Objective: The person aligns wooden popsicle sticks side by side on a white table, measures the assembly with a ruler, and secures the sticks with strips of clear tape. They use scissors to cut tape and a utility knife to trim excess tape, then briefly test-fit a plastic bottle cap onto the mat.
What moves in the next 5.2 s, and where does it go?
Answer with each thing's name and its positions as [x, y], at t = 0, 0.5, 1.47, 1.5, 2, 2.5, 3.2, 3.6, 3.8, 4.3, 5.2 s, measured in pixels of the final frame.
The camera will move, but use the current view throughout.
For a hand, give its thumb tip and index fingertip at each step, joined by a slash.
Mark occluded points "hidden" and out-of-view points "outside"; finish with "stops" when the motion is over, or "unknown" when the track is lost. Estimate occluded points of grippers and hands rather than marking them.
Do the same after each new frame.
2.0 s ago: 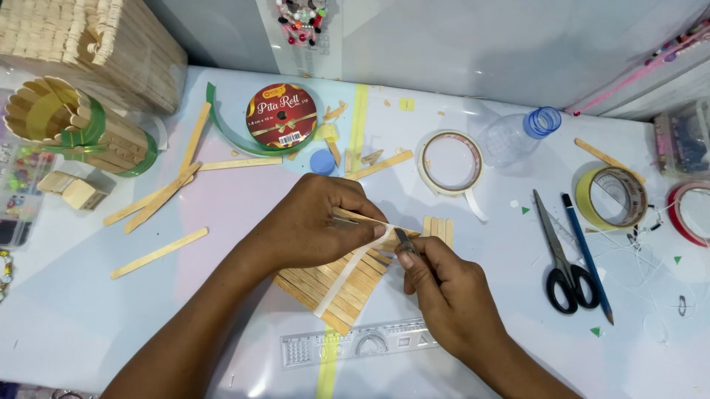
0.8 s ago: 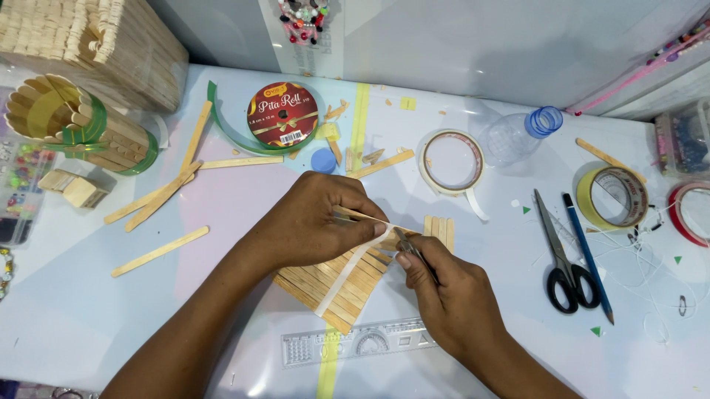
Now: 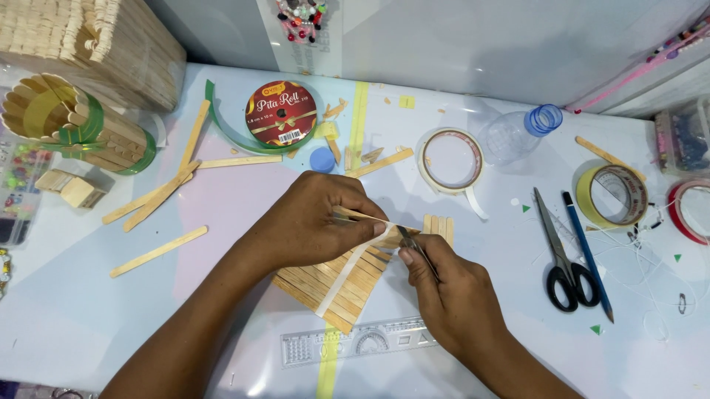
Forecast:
yellow utility knife: [425, 260] [424, 263] [423, 264] [423, 264] [419, 272] [411, 275] hidden hidden hidden [521, 279] [561, 312]
wooden popsicle stick: [443, 227] [443, 227] [443, 227] [443, 227] [443, 227] [443, 227] [443, 227] [443, 227] [443, 227] [443, 227] [473, 250]
wooden popsicle stick: [450, 232] [450, 232] [450, 232] [450, 232] [450, 232] [450, 232] [450, 232] [450, 232] [450, 232] [450, 232] [486, 253]
left hand: [384, 227]/[388, 226] [383, 228]/[389, 229] [388, 235]/[396, 239] [387, 234]/[396, 239] [386, 230]/[392, 235] [391, 228]/[386, 216] [392, 213]/[390, 198] [386, 218]/[387, 184] [382, 217]/[389, 183] [329, 232]/[353, 208] [327, 260]/[317, 213]
right hand: [411, 258]/[404, 246] [408, 259]/[402, 249] [403, 241]/[419, 258] [402, 241]/[419, 258] [396, 245]/[413, 260] [391, 255]/[416, 278] [363, 293]/[395, 311] [358, 307]/[393, 320] [363, 329]/[392, 329] [504, 277]/[511, 274] [456, 290]/[452, 251]

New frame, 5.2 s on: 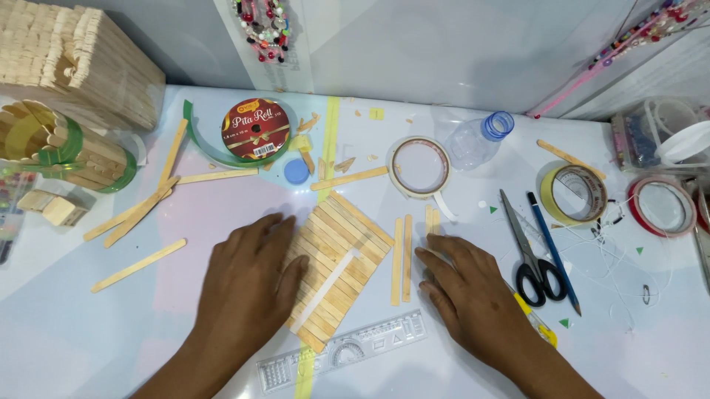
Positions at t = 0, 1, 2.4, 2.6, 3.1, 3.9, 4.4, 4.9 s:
wooden popsicle stick: [397, 262] [412, 252] [394, 247] stops
wooden popsicle stick: [407, 258] [421, 252] hidden hidden hidden hidden hidden hidden
left hand: [300, 264]/[290, 219] [287, 255]/[309, 225] [379, 242]/[380, 220] [380, 242]/[380, 220] [382, 245]/[381, 219] [383, 244]/[382, 218] [382, 245]/[382, 218] [382, 240]/[386, 197]
right hand: [425, 287]/[420, 250] [415, 292]/[406, 266] [404, 284]/[394, 228] [403, 286]/[394, 228] [402, 288]/[394, 226] [401, 285]/[393, 226] [402, 284]/[393, 226] [405, 283]/[399, 223]

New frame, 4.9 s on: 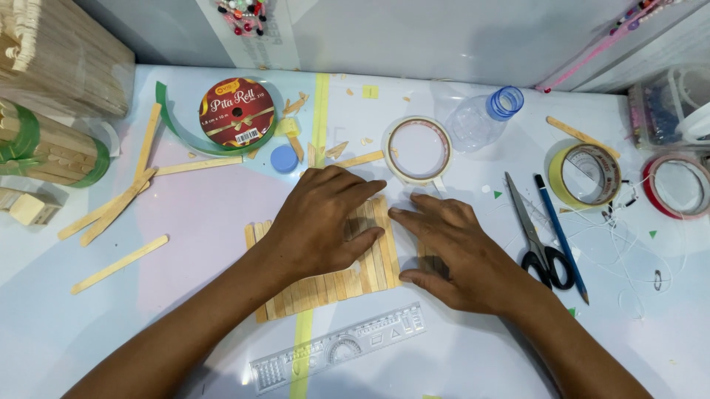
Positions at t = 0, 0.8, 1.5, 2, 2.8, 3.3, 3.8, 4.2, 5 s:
wooden popsicle stick: hidden [421, 241] [409, 242] [401, 239] stops
left hand: [378, 232]/[382, 185] [376, 235]/[376, 208] [371, 231]/[375, 224] [375, 231]/[378, 219] [375, 230]/[381, 215] [375, 230]/[381, 214] [373, 231]/[381, 216] [374, 231]/[381, 214] [372, 224]/[378, 205]
right hand: [403, 278]/[396, 214] [416, 264]/[413, 210] [417, 273]/[406, 235] [414, 267]/[398, 232] [423, 253]/[406, 224] [418, 263]/[406, 232] [425, 257]/[414, 224] [425, 266]/[414, 214] [403, 318]/[399, 289]

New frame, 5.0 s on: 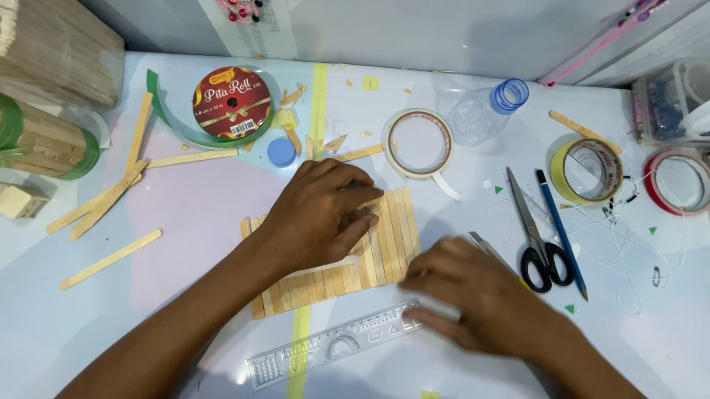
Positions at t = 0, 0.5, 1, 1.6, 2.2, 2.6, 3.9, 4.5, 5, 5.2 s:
clear plastic ruler: [337, 342] [350, 342] [370, 344] [377, 340] [377, 338] [377, 337] [371, 304] stops
left hand: [371, 220]/[377, 200] [370, 217]/[379, 195] [361, 207]/[372, 181] [303, 334]/[310, 307] [281, 349]/[291, 329] [308, 260]/[320, 248] [314, 322]/[310, 319] stops
right hand: [403, 316]/[399, 286] [399, 333]/[396, 308] [422, 340]/[420, 314] [423, 359]/[425, 330] unknown

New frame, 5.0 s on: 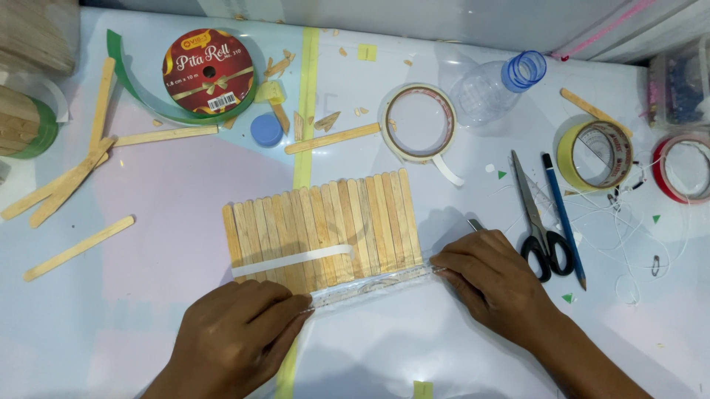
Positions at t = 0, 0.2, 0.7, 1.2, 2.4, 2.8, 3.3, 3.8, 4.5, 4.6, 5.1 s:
right hand: [442, 269]/[434, 259] [441, 268]/[435, 259] [443, 282]/[437, 271] [441, 269]/[435, 260] [438, 230]/[423, 184] [444, 231]/[427, 187] [443, 288]/[437, 272] [444, 273]/[438, 260] [441, 270]/[436, 255] stops

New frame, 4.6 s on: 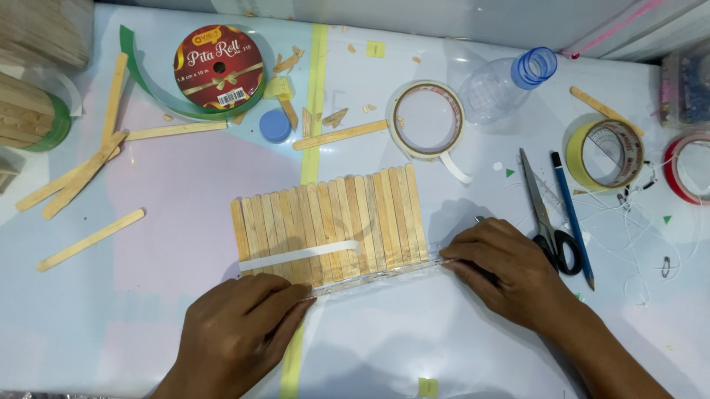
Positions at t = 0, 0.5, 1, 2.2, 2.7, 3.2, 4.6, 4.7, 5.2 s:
left hand: [307, 298]/[305, 291] [313, 300]/[305, 290] [279, 268]/[290, 246] [341, 231]/[349, 201] [341, 230]/[348, 202] [343, 232]/[349, 202] [395, 179]/[391, 169] [395, 177]/[391, 167] [429, 210]/[403, 197]

